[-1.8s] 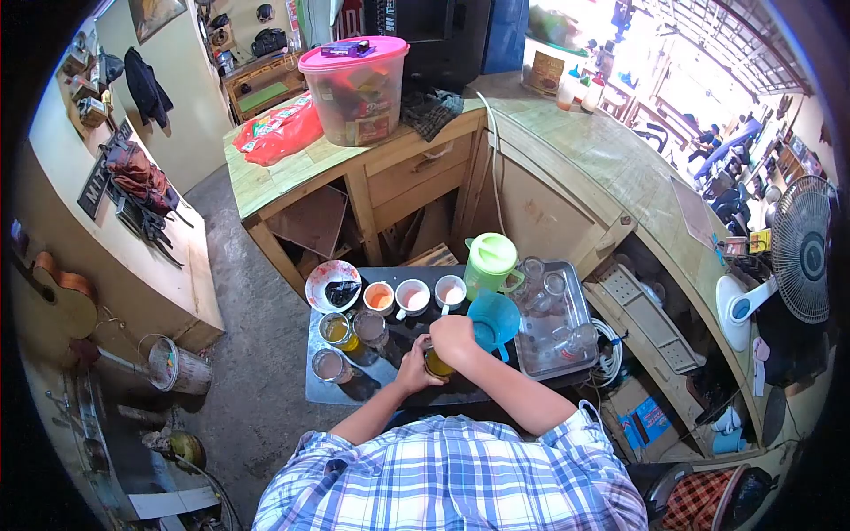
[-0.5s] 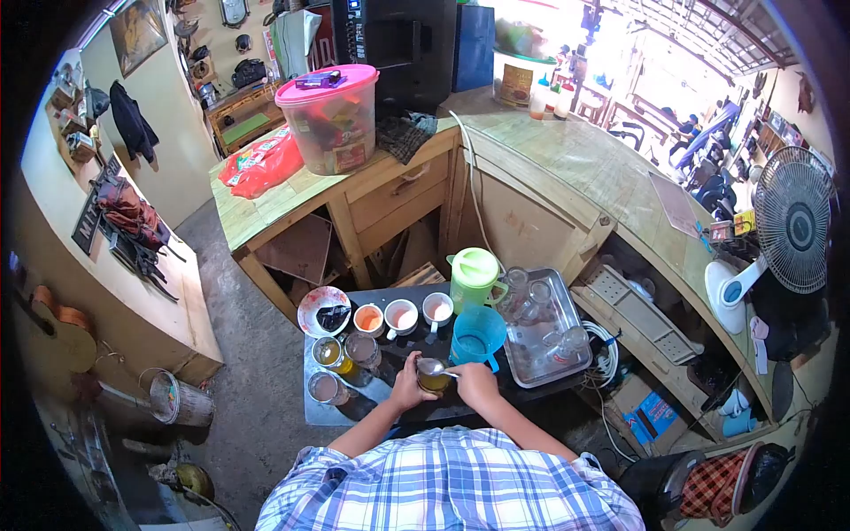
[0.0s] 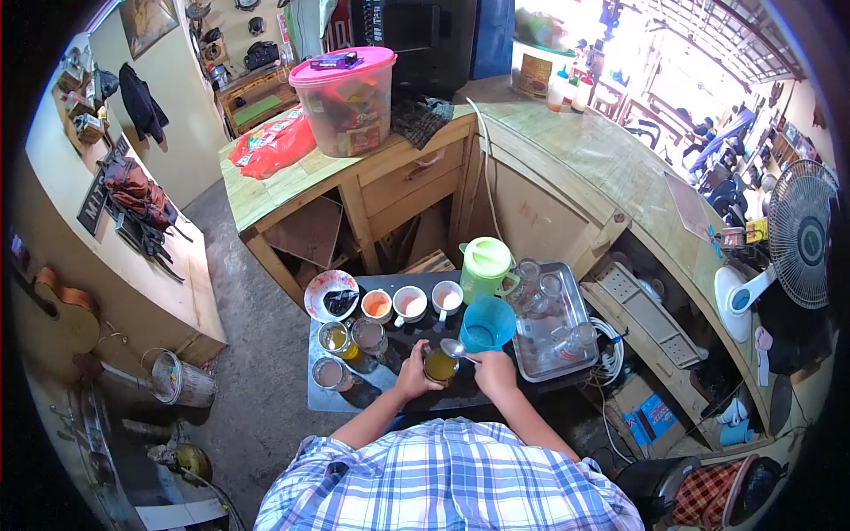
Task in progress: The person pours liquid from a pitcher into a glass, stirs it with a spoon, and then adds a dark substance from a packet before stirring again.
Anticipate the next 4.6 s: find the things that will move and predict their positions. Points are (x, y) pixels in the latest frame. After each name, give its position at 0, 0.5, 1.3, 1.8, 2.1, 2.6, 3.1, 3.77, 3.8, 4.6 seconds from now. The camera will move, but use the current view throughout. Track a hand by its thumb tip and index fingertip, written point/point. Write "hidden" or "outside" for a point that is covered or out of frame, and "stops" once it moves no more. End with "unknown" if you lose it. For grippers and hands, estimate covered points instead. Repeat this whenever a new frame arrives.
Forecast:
metal spoon: (460, 352) (450, 360) stops
left hand: (445, 386)/(425, 340) (445, 389)/(419, 353) (443, 388)/(429, 372) (444, 387)/(426, 375) stops
right hand: (477, 365)/(469, 356) (456, 364)/(451, 352) (449, 364)/(450, 361) stops

